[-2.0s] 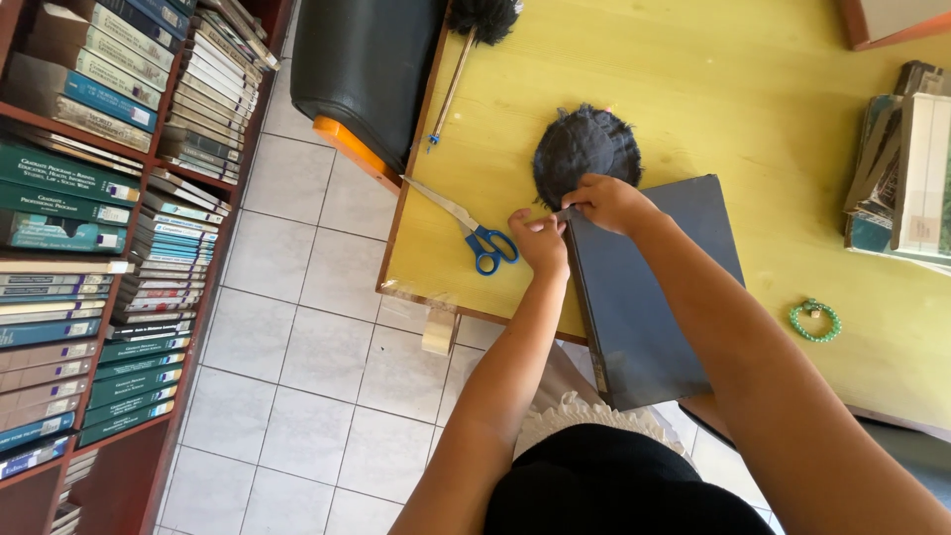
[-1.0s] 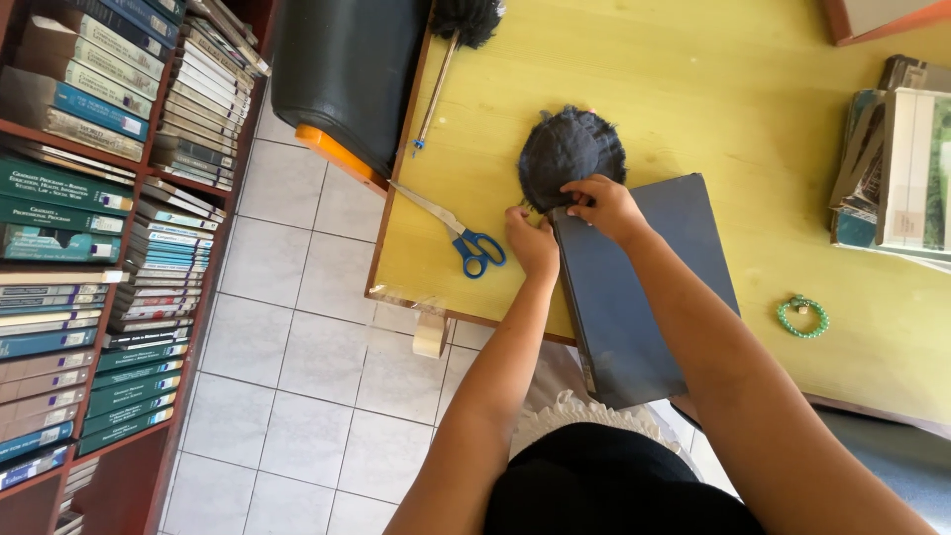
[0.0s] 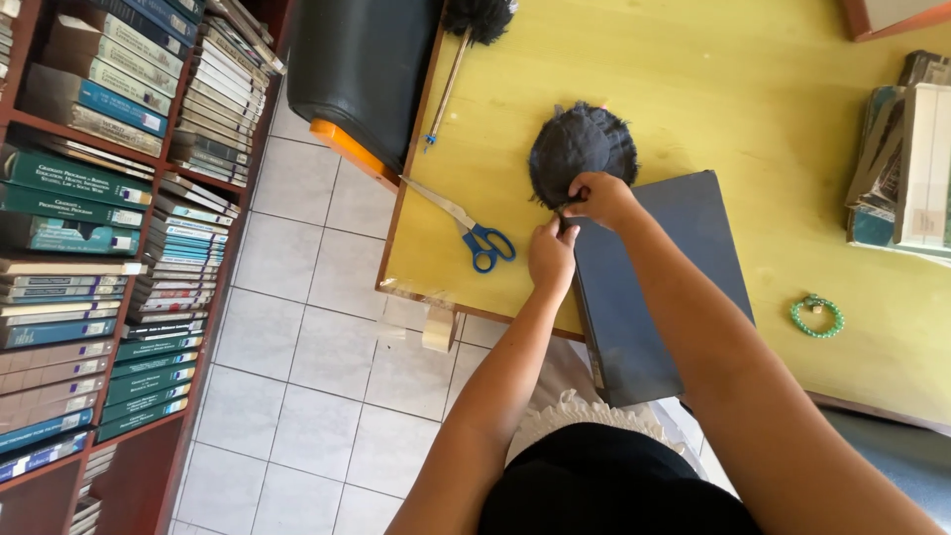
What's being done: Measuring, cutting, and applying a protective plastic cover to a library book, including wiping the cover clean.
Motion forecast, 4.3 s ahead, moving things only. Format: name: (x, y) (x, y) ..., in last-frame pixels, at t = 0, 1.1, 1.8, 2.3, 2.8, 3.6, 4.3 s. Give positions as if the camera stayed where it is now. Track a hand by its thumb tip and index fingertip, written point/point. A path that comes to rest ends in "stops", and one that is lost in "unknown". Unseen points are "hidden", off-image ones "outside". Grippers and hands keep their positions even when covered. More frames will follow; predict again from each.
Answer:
dark grey hardcover book: (657, 290) (672, 296) (699, 257) (703, 262) (715, 304) (729, 367) (723, 359)
left hand: (578, 227)/(559, 216) (577, 293)/(567, 289) (673, 329)/(672, 272) (695, 346)/(701, 289) (663, 438)/(698, 401) (661, 470)/(708, 447) (506, 393)/(514, 398)
right hand: (564, 216)/(573, 195) (600, 400)/(586, 368) (657, 392)/(693, 377) (668, 405)/(718, 368) (711, 452)/(741, 450) outside/(779, 501) (595, 343)/(598, 334)

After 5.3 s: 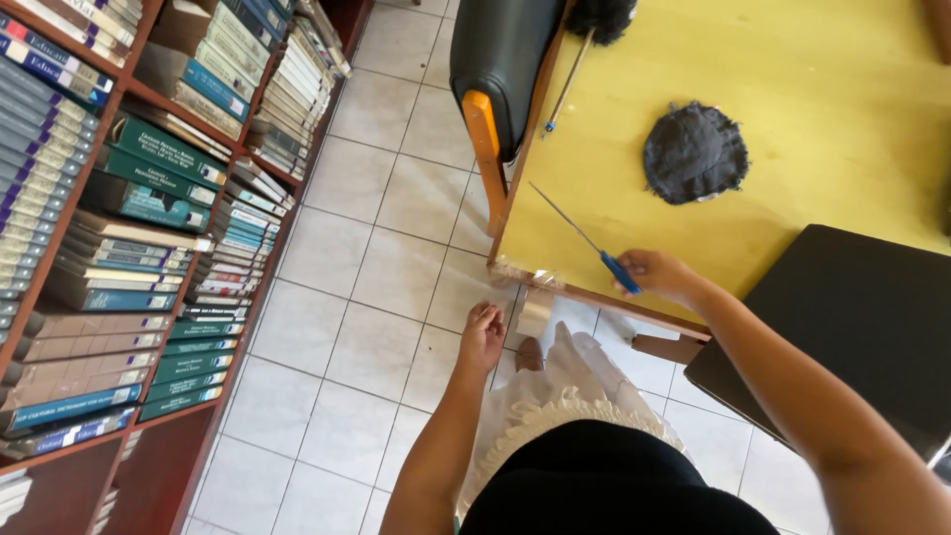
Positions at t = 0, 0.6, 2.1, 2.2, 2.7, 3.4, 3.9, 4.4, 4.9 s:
blue-handled scissors: (602, 256) (576, 334) (591, 246) stops
strip of clear tape: (495, 290) (497, 304) (537, 304) (567, 295) (790, 283) outside outside outside outside
left hand: (496, 303)/(487, 300) (490, 314)/(485, 318) (529, 308)/(524, 310) (557, 297)/(552, 298) (749, 273)/(760, 269) outside outside outside outside
right hand: (624, 273)/(616, 268) (593, 346)/(599, 350) (612, 270)/(612, 257) (614, 264)/(611, 257) (804, 270)/(789, 267) outside outside outside outside

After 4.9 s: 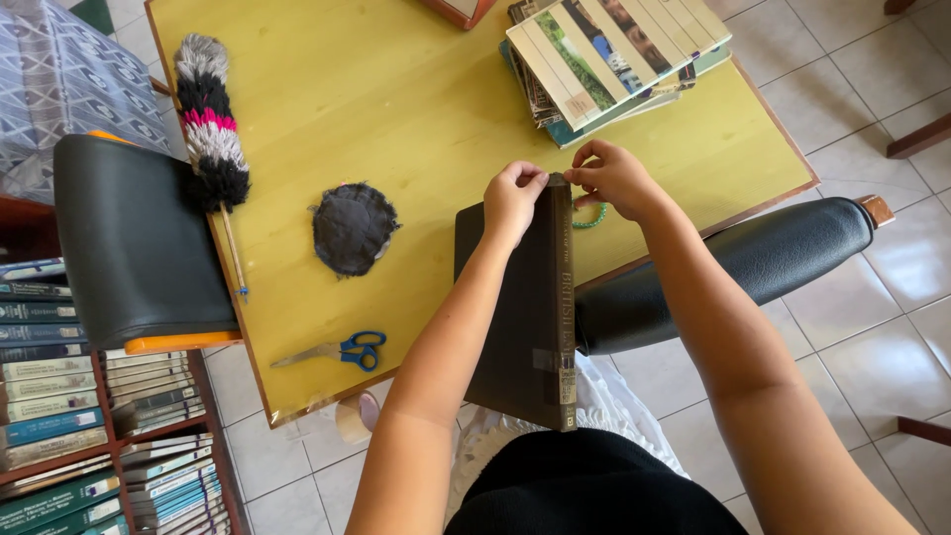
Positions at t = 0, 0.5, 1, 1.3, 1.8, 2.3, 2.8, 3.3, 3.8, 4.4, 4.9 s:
dark grey hardcover book: (525, 305) (525, 305) (512, 302) (511, 300) (511, 302) (513, 300) (456, 301) (365, 247) (365, 251) (377, 284) (363, 286)
round dark cloth: (354, 229) (354, 229) (354, 229) (354, 229) (354, 229) (354, 229) (354, 229) (354, 229) (354, 229) (354, 229) (382, 130)
strip of clear tape: (557, 178) (557, 180) (557, 185) (557, 184) (554, 187) (551, 183) (407, 214) hidden hidden hidden hidden
left hand: (545, 176)/(542, 174) (549, 179)/(544, 178) (545, 182)/(528, 174) (548, 181)/(532, 174) (540, 182)/(532, 178) (533, 179)/(529, 170) (391, 204)/(372, 175) (283, 295)/(321, 243) (353, 321)/(303, 293) (361, 374)/(318, 351) (363, 375)/(322, 353)
right hand: (567, 175)/(573, 166) (563, 176)/(573, 170) (565, 182)/(582, 177) (567, 187)/(583, 179) (565, 184)/(576, 178) (565, 179)/(573, 170) (455, 221)/(458, 189) (374, 275)/(356, 272) (390, 279)/(383, 290) (405, 179)/(393, 180) (389, 130)/(396, 126)

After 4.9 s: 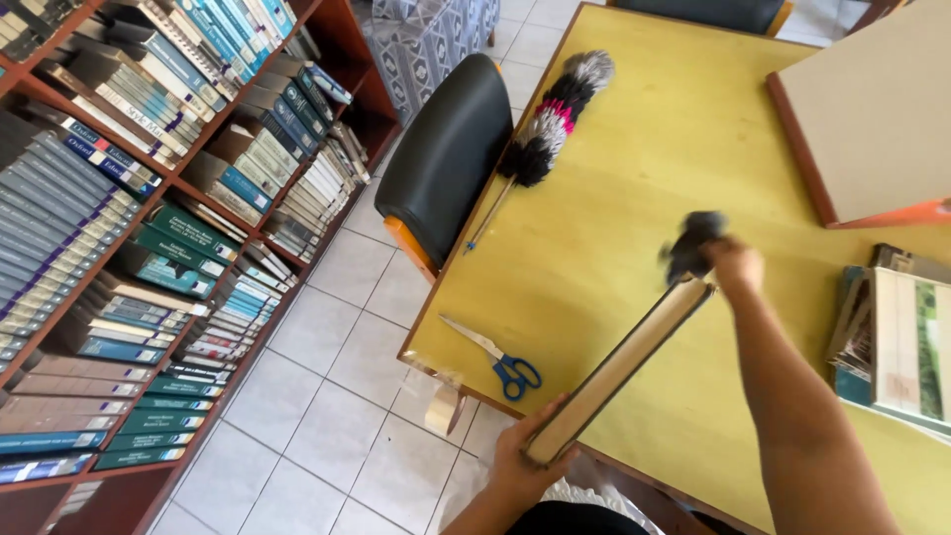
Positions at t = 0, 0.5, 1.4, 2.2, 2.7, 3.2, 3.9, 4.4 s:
dark grey hardcover book: (618, 372) (682, 346) (688, 362) (685, 356) (689, 382) (684, 377) (659, 401) (650, 365)
round dark cloth: (692, 247) (628, 393) (641, 411) (639, 390) (717, 380) (800, 303) (733, 307) (632, 412)
left hand: (577, 451)/(560, 399) (608, 437)/(591, 401) (620, 438)/(600, 387) (613, 430)/(597, 390) (626, 452)/(614, 400) (619, 443)/(609, 387) (634, 465)/(615, 383) (578, 392)/(576, 355)
right hand: (701, 253)/(706, 254) (619, 438)/(598, 437) (647, 459)/(631, 419) (631, 430)/(607, 421) (661, 412)/(649, 377) (789, 292)/(787, 280) (725, 358)/(744, 307) (627, 445)/(629, 393)

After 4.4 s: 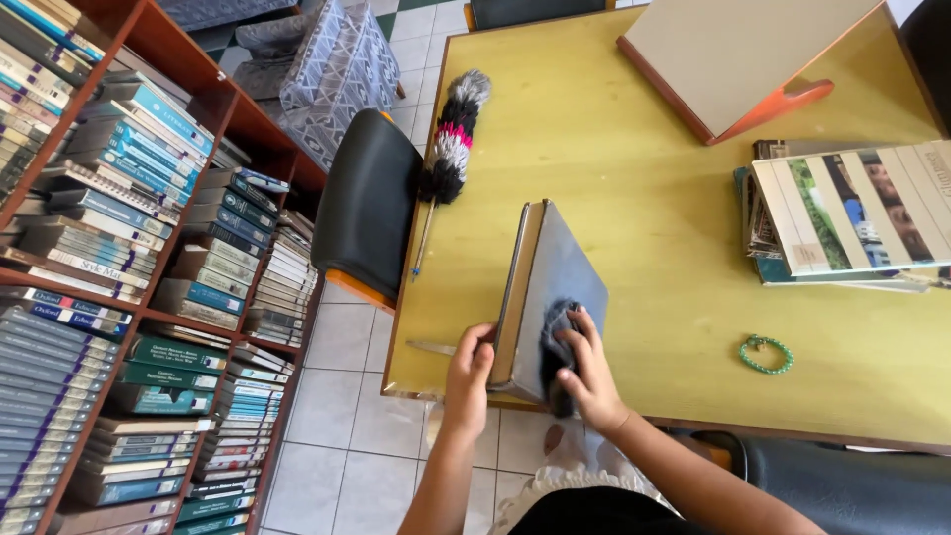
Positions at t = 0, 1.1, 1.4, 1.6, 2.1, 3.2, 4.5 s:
dark grey hardcover book: (547, 302) (538, 320) (540, 319) (528, 337) (527, 326) (521, 329) (515, 329)
round dark cloth: (560, 349) (556, 262) (475, 305) (541, 273) (557, 363) (546, 271) (608, 319)
left hand: (485, 343)/(494, 318) (485, 326)/(465, 310) (460, 332)/(465, 324) (448, 342)/(449, 341) (450, 326)/(449, 326) (444, 330)/(442, 333) (438, 327)/(442, 332)
right hand: (560, 377)/(556, 336) (541, 267)/(551, 237) (472, 335)/(455, 287) (534, 275)/(536, 250) (559, 389)/(545, 353) (530, 282)/(534, 253) (575, 314)/(596, 290)

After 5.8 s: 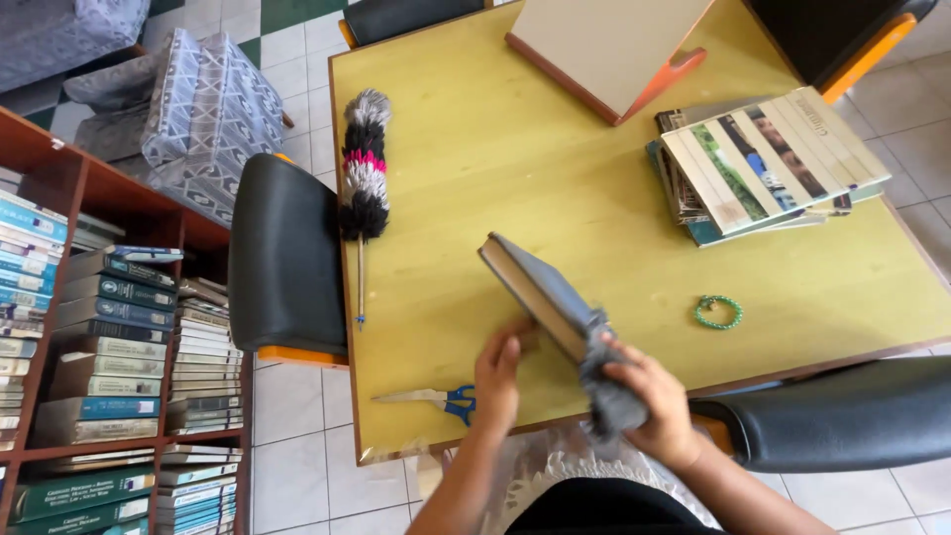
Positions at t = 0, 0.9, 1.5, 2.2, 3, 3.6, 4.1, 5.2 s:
dark grey hardcover book: (547, 305) (546, 310) (533, 321) (534, 325) (531, 352) (537, 340) (546, 334) (533, 341)
round dark cloth: (609, 389) (589, 177) (558, 325) (504, 351) (549, 291) (590, 288) (572, 274) (609, 337)
left hand: (512, 338)/(515, 320) (502, 321)/(493, 299) (491, 360)/(466, 327) (472, 397)/(471, 363) (488, 411)/(468, 386) (498, 401)/(464, 376) (521, 399)/(487, 366) (486, 409)/(451, 390)
right hand: (603, 402)/(609, 368) (580, 204)/(586, 177) (541, 357)/(555, 299) (495, 380)/(477, 323) (539, 267)/(544, 271) (572, 260)/(569, 270) (568, 243)/(571, 264) (582, 320)/(596, 301)

